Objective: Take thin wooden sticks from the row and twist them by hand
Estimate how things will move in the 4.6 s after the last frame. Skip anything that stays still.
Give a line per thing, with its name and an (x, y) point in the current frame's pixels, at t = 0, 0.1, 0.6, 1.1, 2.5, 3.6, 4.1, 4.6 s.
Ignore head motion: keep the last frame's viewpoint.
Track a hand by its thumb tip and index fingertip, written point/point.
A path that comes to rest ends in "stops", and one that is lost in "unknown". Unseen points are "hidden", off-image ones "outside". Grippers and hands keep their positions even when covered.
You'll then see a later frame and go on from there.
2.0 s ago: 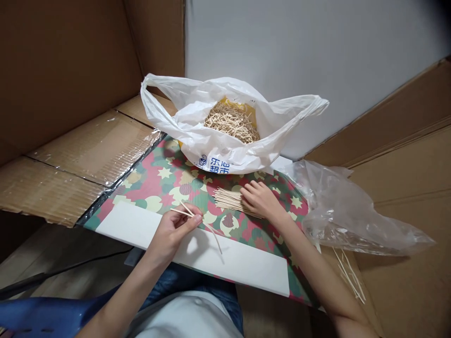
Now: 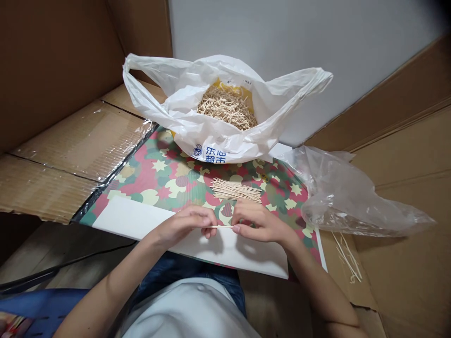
thin wooden sticks: (223, 227) (225, 228) (221, 225) (216, 220) (224, 216) (222, 213) (221, 215) (223, 211)
left hand: (211, 218)/(214, 233) (217, 232)/(216, 238) (216, 223)/(219, 220) (213, 217)/(214, 217) (222, 222)/(221, 221) (224, 220)/(218, 221) (228, 218)/(221, 224) (227, 210)/(221, 209)
right hand: (234, 226)/(239, 233) (234, 227)/(240, 233) (220, 225)/(225, 230) (216, 226)/(219, 226) (229, 216)/(227, 222) (229, 217)/(228, 224) (224, 218)/(228, 218) (226, 212)/(231, 216)

